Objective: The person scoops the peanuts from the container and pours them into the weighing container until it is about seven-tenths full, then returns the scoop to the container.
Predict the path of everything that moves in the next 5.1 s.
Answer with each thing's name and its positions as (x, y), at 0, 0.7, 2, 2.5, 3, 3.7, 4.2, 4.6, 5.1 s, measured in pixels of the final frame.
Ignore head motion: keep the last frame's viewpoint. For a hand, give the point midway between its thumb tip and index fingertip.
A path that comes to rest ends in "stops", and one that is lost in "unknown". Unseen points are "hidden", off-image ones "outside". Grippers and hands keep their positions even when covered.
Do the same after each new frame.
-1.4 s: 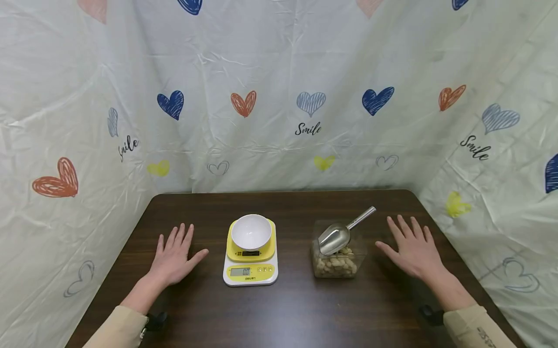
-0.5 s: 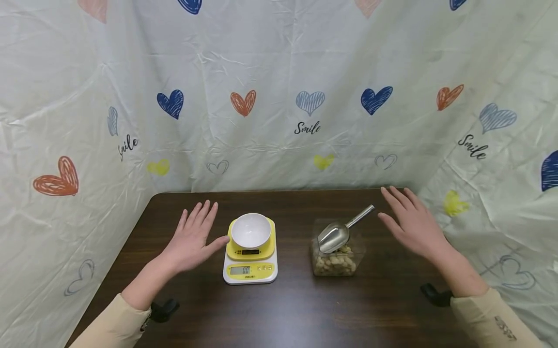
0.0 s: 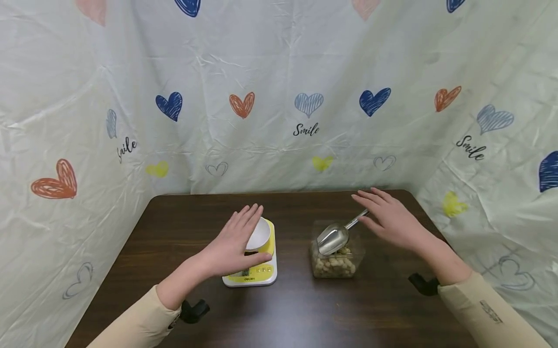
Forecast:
metal scoop: (337, 237) (337, 237) (341, 233) (349, 229) (343, 232) (343, 240) (341, 240) stops
left hand: (273, 231) (326, 241) (332, 239) stops
right hand: (363, 208) (358, 221) (362, 226) (367, 221) (362, 224) (360, 237) (359, 237) stops

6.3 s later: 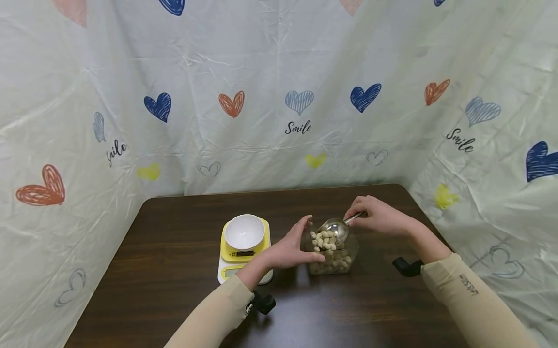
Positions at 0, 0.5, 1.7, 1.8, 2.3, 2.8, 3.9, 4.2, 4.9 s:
metal scoop: (334, 232) (333, 235) (334, 232) (334, 231) (336, 229) (341, 225) (340, 220) (333, 218) (299, 213)
left hand: (326, 235) (326, 235) (326, 235) (326, 235) (326, 235) (325, 235) (306, 232) (274, 227) (245, 231)
right hand: (354, 223) (353, 226) (353, 222) (353, 221) (357, 217) (361, 212) (364, 214) (359, 213) (327, 210)

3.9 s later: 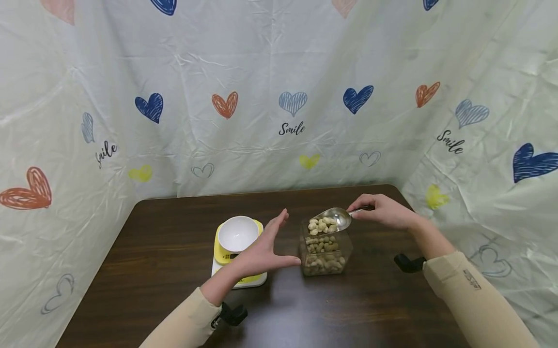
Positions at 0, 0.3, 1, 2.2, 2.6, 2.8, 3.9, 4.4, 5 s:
metal scoop: (334, 220) (327, 219) (293, 214) (265, 217) (266, 217) (267, 216) (328, 203) (335, 220) (329, 227)
left hand: (300, 234) (268, 229) (239, 232) (241, 235) (241, 235) (240, 234) (290, 237) (313, 238) (318, 237)
right hand: (358, 214) (353, 213) (321, 211) (288, 211) (288, 210) (290, 209) (355, 203) (361, 213) (351, 221)

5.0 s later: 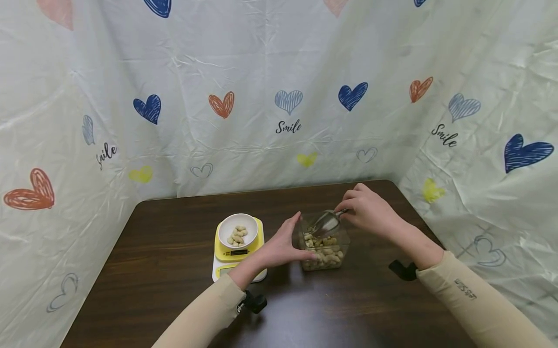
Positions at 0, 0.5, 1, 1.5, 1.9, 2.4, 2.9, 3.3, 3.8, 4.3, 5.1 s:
metal scoop: (326, 222) (320, 228) (321, 234) (320, 235) (324, 234) (325, 231) stops
right hand: (347, 216) (337, 220) (334, 230) (336, 229) (339, 226) (342, 221) (344, 219) stops

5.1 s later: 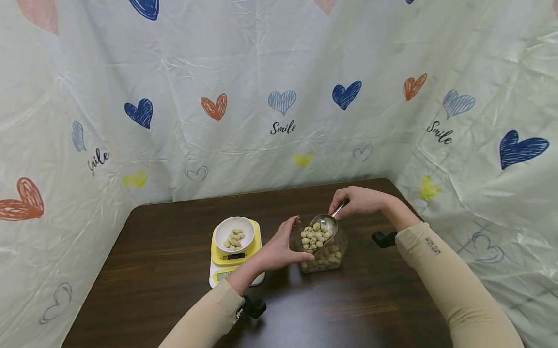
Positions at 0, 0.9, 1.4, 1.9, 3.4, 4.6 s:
metal scoop: (323, 228) (326, 225) (330, 222) (333, 220) (302, 215) (259, 217)
left hand: (313, 235) (313, 235) (313, 236) (313, 234) (232, 238) (234, 236)
right hand: (340, 217) (346, 212) (350, 210) (353, 210) (327, 209) (283, 210)

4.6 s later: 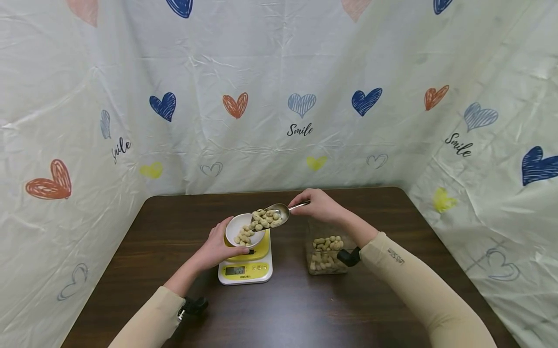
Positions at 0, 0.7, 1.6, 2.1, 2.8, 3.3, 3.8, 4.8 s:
metal scoop: (274, 216) (269, 215) (277, 210) (313, 208) (339, 220) (338, 224) (337, 230) (334, 236)
left hand: (247, 233) (247, 233) (247, 225) (277, 230) (320, 236) (324, 235) stops
right hand: (297, 210) (291, 208) (300, 203) (337, 200) (359, 212) (354, 216) (351, 221) (347, 230)

